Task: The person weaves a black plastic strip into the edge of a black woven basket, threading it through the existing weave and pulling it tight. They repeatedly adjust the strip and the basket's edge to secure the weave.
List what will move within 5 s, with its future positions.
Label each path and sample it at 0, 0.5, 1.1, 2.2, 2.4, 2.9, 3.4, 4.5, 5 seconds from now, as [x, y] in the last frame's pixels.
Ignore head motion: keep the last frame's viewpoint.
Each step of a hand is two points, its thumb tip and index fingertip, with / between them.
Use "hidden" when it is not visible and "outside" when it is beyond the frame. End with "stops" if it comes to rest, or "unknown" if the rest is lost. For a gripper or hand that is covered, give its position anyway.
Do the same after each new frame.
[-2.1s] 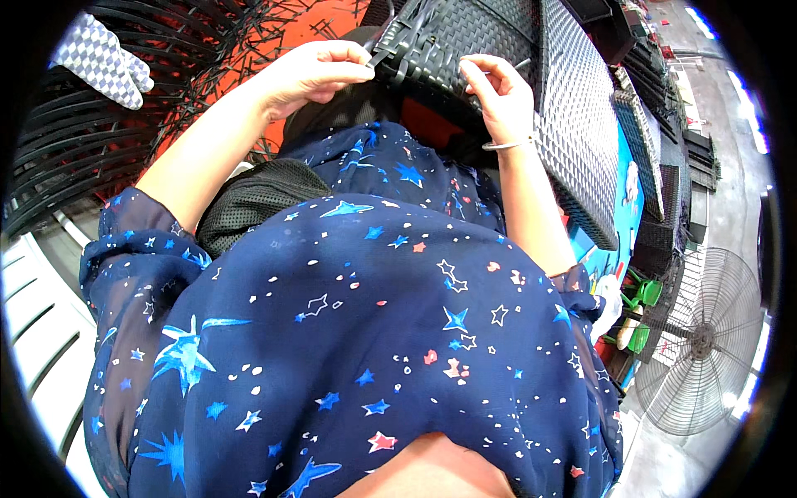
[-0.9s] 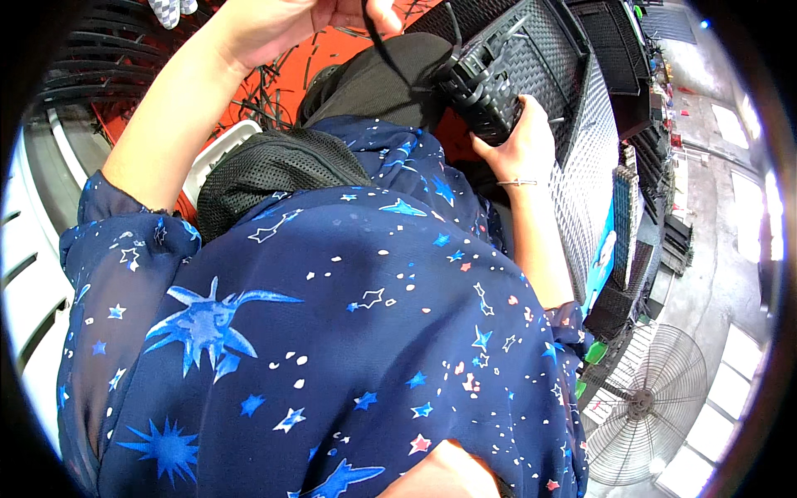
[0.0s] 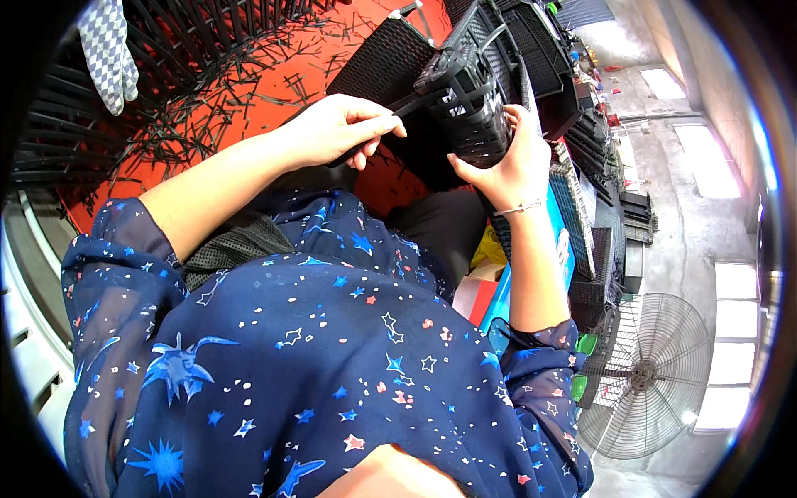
black woven basket: [488, 93] [485, 89] [484, 89] [479, 91] [480, 90] [480, 95] [488, 100] [476, 100] [540, 151]
black plastic strip: [405, 108] [398, 114] [401, 112] [413, 109] [414, 110] [411, 105] [455, 94] [578, 47] [686, 147]
left hand: [394, 123]/[398, 139] [379, 130]/[386, 145] [382, 131]/[388, 146] [406, 117]/[418, 121] [406, 117]/[418, 123] [409, 120]/[405, 115] [422, 106]/[451, 92] unknown
right hand: [457, 158]/[509, 106] [464, 155]/[515, 105] [462, 158]/[512, 107] [457, 163]/[506, 108] [455, 164]/[505, 109] [452, 168]/[500, 113] [446, 167]/[497, 112] [457, 160]/[507, 109] [523, 160]/[584, 121]

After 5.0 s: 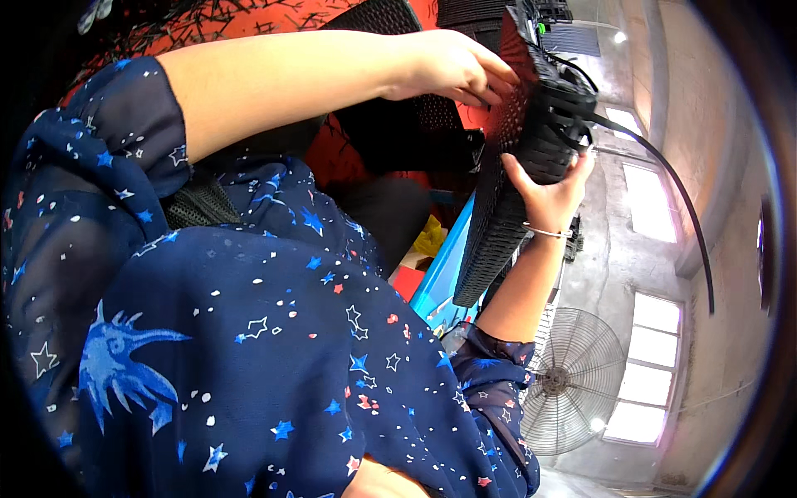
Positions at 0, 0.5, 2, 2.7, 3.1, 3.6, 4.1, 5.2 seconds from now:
black woven basket: [523, 143] [517, 127] [502, 89] [489, 82] [485, 79] [480, 81] [484, 79] [430, 125]
black plastic strip: [679, 181] [679, 181] outside [417, 122] [373, 122] [437, 77] [448, 77] [375, 175]
left hand: [480, 78]/[510, 71] [499, 67]/[517, 60] unknown
right hand: [501, 148]/[570, 126] [502, 143]/[573, 121] [460, 141]/[526, 107] [445, 146]/[511, 107] [442, 146]/[509, 108] [439, 150]/[505, 109] [439, 148]/[503, 108] [349, 163]/[398, 119]

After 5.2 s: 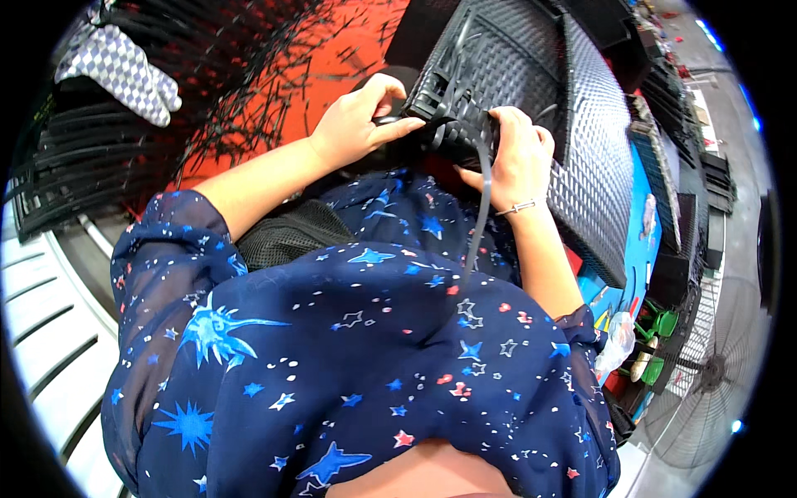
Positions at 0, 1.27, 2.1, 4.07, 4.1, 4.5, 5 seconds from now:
black woven basket: [529, 106] [509, 87] [535, 120] [532, 181] [535, 183] [533, 177] [530, 175]
black plastic strip: [479, 174] [489, 123] [510, 45] [359, 241] [359, 241] [385, 232] [364, 224]
left hand: [416, 119]/[395, 96] [402, 145]/[396, 139] [430, 103]/[445, 99] [386, 148]/[398, 142] [385, 146]/[397, 141] [416, 136]/[400, 129] [411, 105]/[393, 105]
right hand: [467, 162]/[496, 108] [415, 126]/[431, 107] [657, 21]/outside [456, 81]/[452, 87] [460, 80]/[456, 87] [467, 79]/[463, 86] [455, 78]/[451, 83]

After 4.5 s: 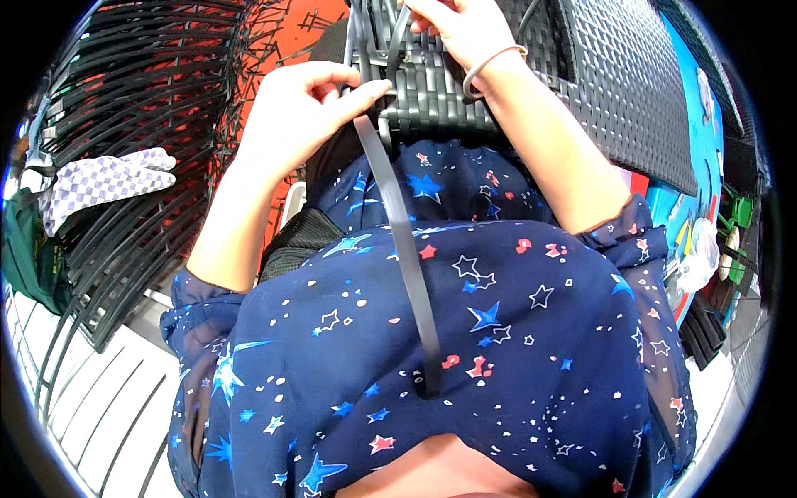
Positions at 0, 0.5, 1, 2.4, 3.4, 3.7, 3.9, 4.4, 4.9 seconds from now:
black woven basket: [542, 81] [538, 78] [530, 80] [486, 39] [508, 46] [503, 50] [505, 55] [504, 54] [517, 54]
black plastic strip: [392, 205] [367, 206] [364, 235] [477, 140] [419, 153] [400, 186] [395, 180] [359, 180] [367, 176]
left hand: [372, 93]/[357, 91] [355, 61]/[337, 69] [366, 36]/[361, 40] [298, 57]/[308, 49] [342, 89]/[356, 70] [359, 137]/[375, 116] [347, 147]/[369, 122] [337, 139]/[349, 114] [359, 136]/[360, 119]
right hand: outside/[407, 6] [392, 3]/[393, 10] [384, 2]/[387, 10] [404, 43]/[394, 22] [374, 105]/[387, 137] [368, 161]/[378, 194] [369, 154]/[374, 189] [367, 162]/[384, 170] [396, 100]/[386, 83]

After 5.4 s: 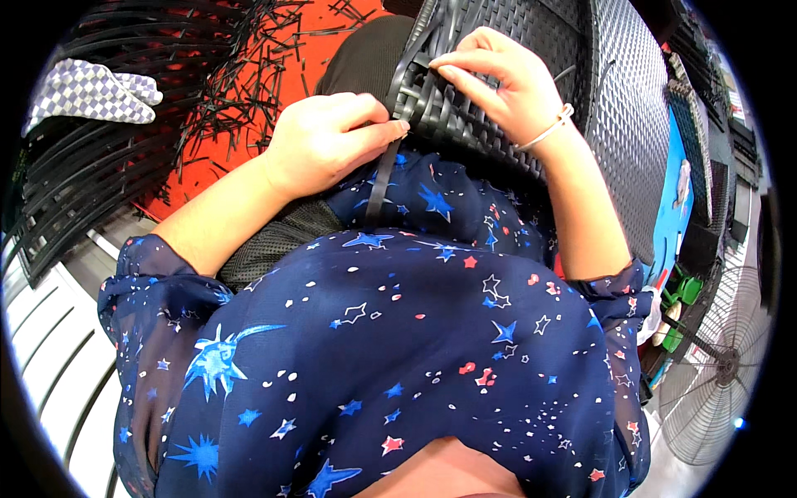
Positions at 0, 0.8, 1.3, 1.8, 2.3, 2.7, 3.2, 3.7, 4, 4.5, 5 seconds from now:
black woven basket: [554, 100] [552, 67] [550, 69] [547, 97] [524, 97] [520, 96] [521, 92] [531, 86] [535, 82] [569, 92] [565, 96]
black plastic strip: [382, 181] [395, 176] [419, 164] [417, 122] [435, 44] [451, 30] [451, 27] [444, 20] [446, 21] [451, 48] [460, 129]
left hand: [377, 137]/[399, 122] [387, 135]/[409, 116] [396, 131]/[414, 108] [380, 115]/[397, 92] [385, 119]/[394, 94] [384, 118]/[391, 95] [386, 119]/[390, 96] [428, 110]/[429, 79] [419, 119]/[414, 92] [427, 98]/[424, 104] [391, 201]/[390, 196]
right hand: [448, 76]/[442, 64] [423, 82]/[438, 71] [424, 70]/[435, 65] [441, 16]/[446, 16] outside outside unknown

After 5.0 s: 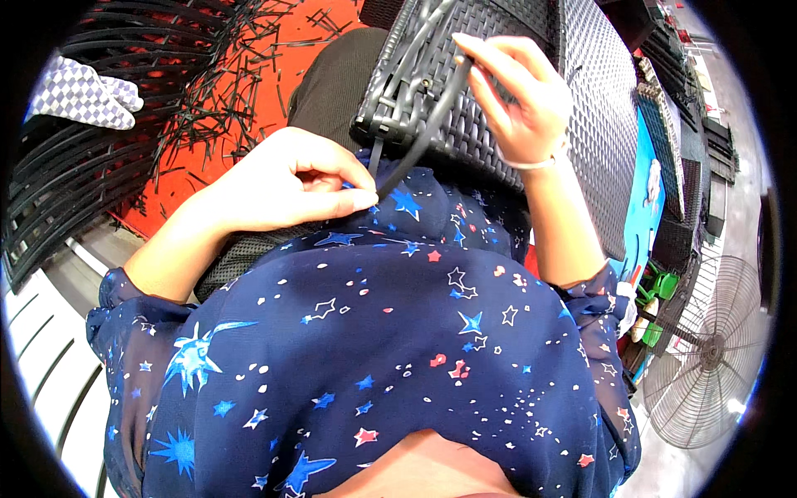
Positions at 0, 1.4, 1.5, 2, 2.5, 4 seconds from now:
black woven basket: [523, 100] [516, 114] [517, 112] [520, 110] [513, 104] [496, 81]
black plastic strip: [426, 134] [410, 195] [396, 190] [389, 165] [366, 169] [372, 171]
left hand: [361, 201]/[360, 197] [352, 168]/[365, 157] [356, 198]/[369, 180] [378, 211]/[374, 217] [355, 196]/[343, 200] [344, 193]/[321, 195]
right hand: [470, 69]/[456, 40] [407, 151]/[406, 141] [401, 155]/[400, 146] [397, 146]/[404, 145] [407, 120]/[402, 109] [428, 114]/[425, 111]

